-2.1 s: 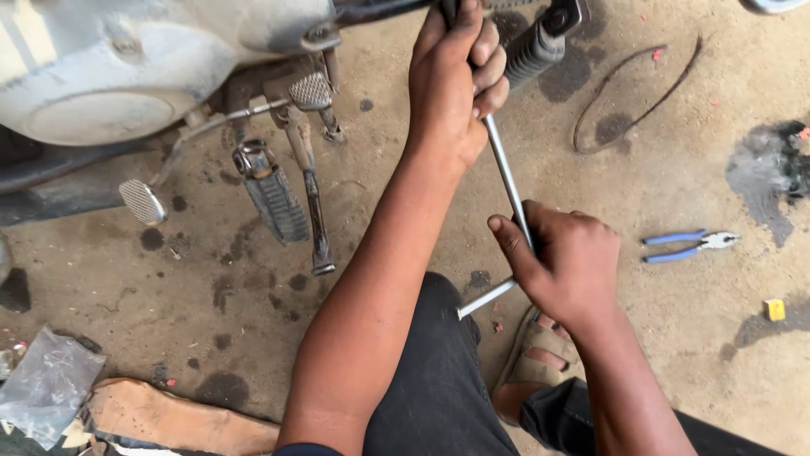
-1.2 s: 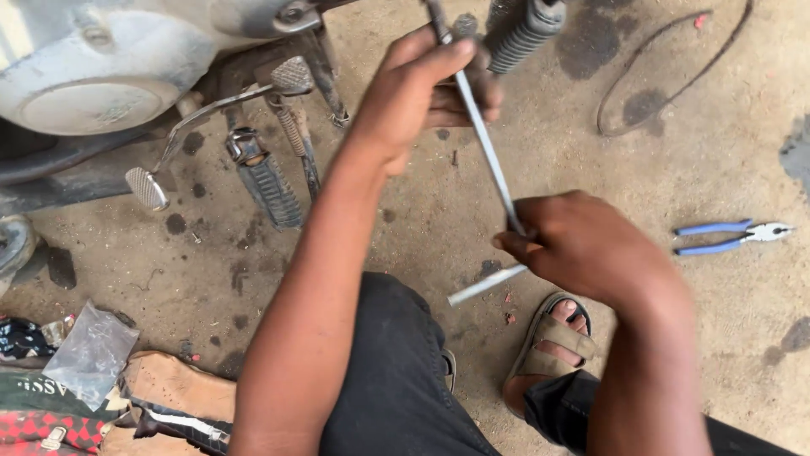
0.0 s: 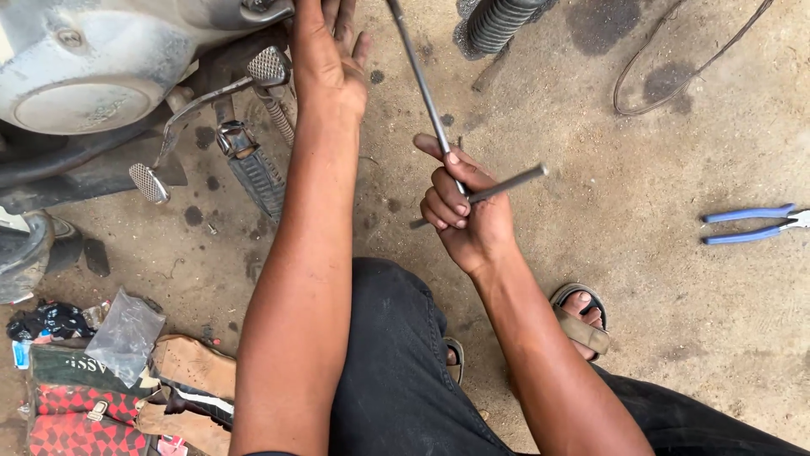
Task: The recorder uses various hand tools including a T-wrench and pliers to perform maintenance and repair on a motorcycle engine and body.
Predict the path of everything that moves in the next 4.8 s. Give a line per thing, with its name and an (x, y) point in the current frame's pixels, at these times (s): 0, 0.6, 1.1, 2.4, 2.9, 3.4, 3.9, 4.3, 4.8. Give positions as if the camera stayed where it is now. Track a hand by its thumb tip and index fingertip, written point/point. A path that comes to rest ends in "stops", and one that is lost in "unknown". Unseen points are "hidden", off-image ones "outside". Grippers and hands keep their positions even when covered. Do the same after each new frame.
metal T-handle socket wrench: (430, 108) (451, 122) (449, 187) (445, 189) (440, 182) (449, 166) (435, 148) (415, 122) (419, 108)
left hand: outside outside (213, 164)/(249, 156) (255, 200)/(278, 195) (373, 128)/(392, 100) (435, 10)/(445, 10) outside outside outside
right hand: (457, 156)/(424, 147) (449, 174)/(439, 162) (462, 236)/(463, 215) (458, 239)/(460, 224) (452, 234)/(454, 222) (456, 222)/(454, 214) (450, 218)/(454, 219) (452, 198)/(448, 200) (457, 190)/(450, 190)

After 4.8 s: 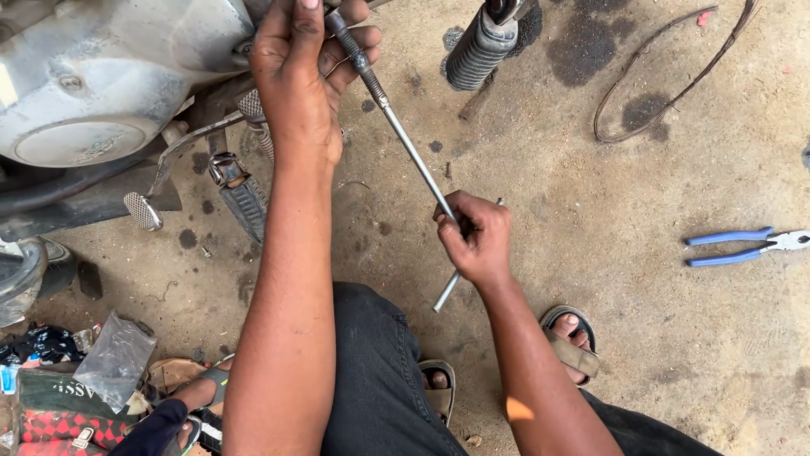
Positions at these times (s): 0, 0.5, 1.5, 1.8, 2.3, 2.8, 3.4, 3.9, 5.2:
metal T-handle socket wrench: (408, 146) (405, 149) (403, 136) (390, 133) (394, 139) (385, 142) (388, 141) (403, 154) (416, 162)
left hand: outside (294, 7)/(326, 0) (337, 29)/(358, 22) (336, 28)/(349, 25) (341, 30)/(354, 36) (338, 29)/(353, 37) (335, 25)/(350, 40) (345, 20)/(370, 32) (362, 28)/(376, 40)
right hand: (449, 219)/(442, 218) (439, 221)/(429, 227) (433, 195)/(428, 180) (412, 185)/(407, 171) (409, 184)/(404, 170) (398, 190)/(403, 170) (394, 182)/(383, 170) (405, 172)/(392, 166) (450, 226)/(429, 243)

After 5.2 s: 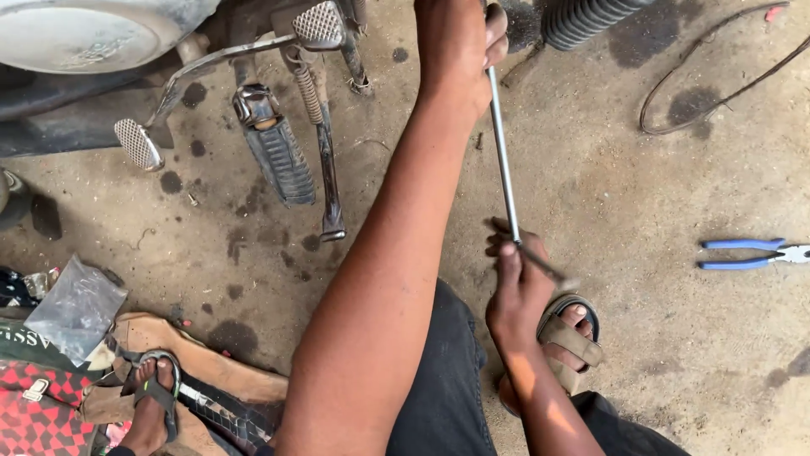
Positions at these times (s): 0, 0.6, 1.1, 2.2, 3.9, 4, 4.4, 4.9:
metal T-handle socket wrench: (501, 149) (491, 147) (489, 148) (502, 156) (501, 172) (500, 172) (488, 170) (508, 165)
left hand: outside outside outside outside/(508, 8) (493, 4)/(487, 35) outside/(498, 35) (488, 3)/(495, 41) outside/(499, 34)
right hand: (526, 229)/(488, 241) (528, 232)/(488, 254) (517, 234)/(489, 248) (542, 237)/(499, 260) (559, 210)/(548, 214) (554, 216)/(598, 195) (510, 254)/(502, 198) (563, 221)/(531, 221)

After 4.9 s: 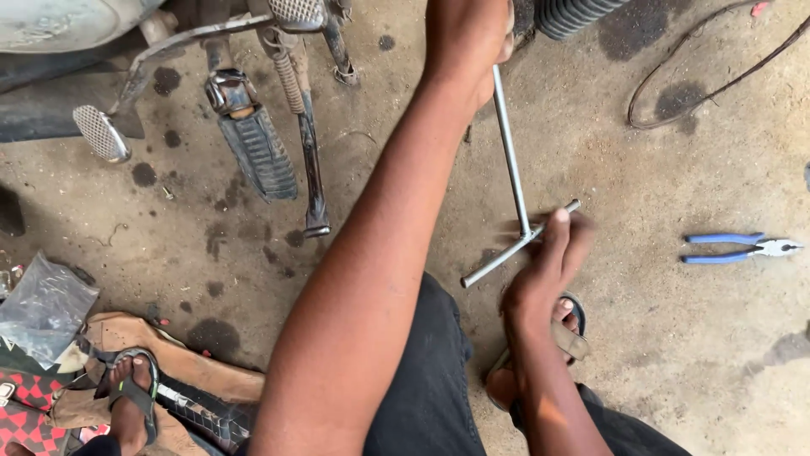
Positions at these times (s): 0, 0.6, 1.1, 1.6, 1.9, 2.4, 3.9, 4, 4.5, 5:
metal T-handle socket wrench: (509, 149) (510, 141) (511, 139) (512, 138) (520, 137) (520, 134) (522, 135) (527, 127) (511, 134) (518, 128)
left hand: outside/(503, 9) outside outside outside outside outside outside outside outside unknown
right hand: (564, 207)/(530, 208) (549, 212)/(490, 238) (549, 212)/(499, 251) (501, 227)/(525, 208) (567, 218)/(522, 244) (537, 230)/(535, 220) (484, 226)/(559, 165) (513, 215)/(550, 173) (574, 201)/(514, 218) (499, 204)/(504, 170)

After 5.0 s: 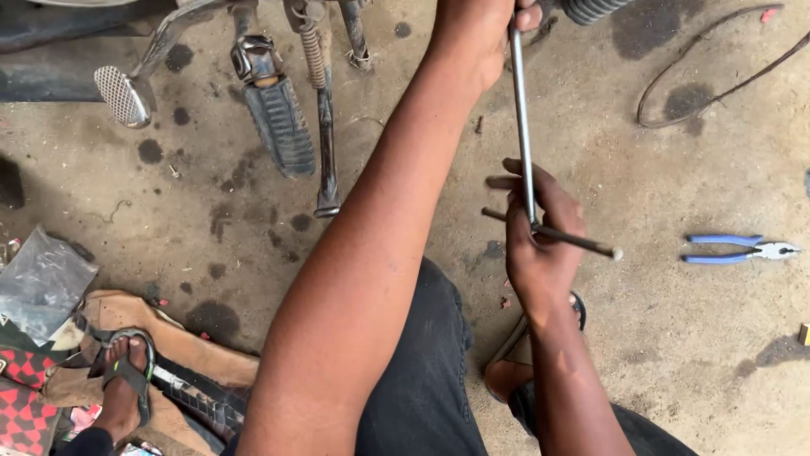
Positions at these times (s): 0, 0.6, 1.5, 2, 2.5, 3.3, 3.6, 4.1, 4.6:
metal T-handle socket wrench: (523, 129) (465, 140) (500, 168) (527, 66) (542, 52) (538, 96) (531, 105) (532, 106) (551, 112)
right hand: (502, 202)/(507, 170) (494, 184)/(495, 164) (492, 214)/(464, 205) (539, 185)/(512, 198) (564, 172)/(533, 190) (584, 230)/(562, 189) (501, 207)/(484, 149) (563, 268)/(604, 262) (591, 193)/(571, 167)

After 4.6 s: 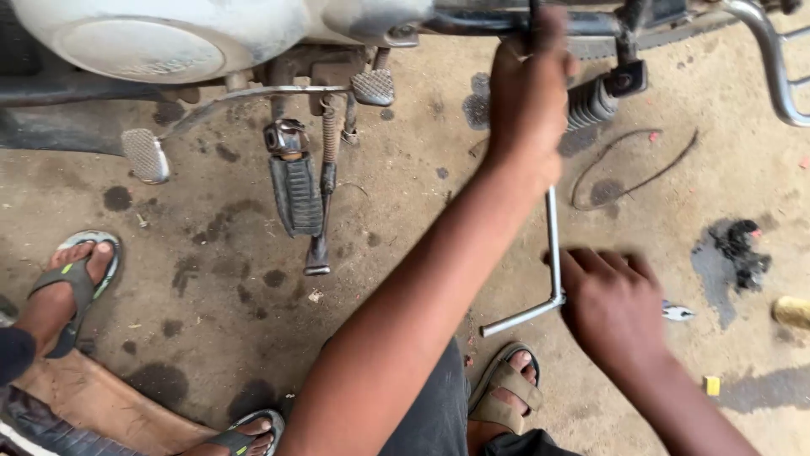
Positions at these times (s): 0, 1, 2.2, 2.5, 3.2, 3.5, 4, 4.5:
metal T-handle socket wrench: (552, 213) (550, 207) (538, 169) (532, 160) (494, 196) (481, 232) (470, 277) (463, 279)
left hand: (538, 25)/(566, 42) (539, 28)/(549, 53) (539, 17)/(512, 32) (535, 18)/(535, 21) (536, 55)/(545, 50) (480, 19)/(493, 31) outside/(353, 1) (315, 10)/(388, 13)
right hand: (578, 275)/(561, 253) (562, 249)/(551, 211) (525, 164)/(513, 157) (510, 184)/(503, 175) (483, 222)/(473, 208) (475, 247)/(467, 240) (469, 282)/(464, 280) (460, 277)/(456, 275)

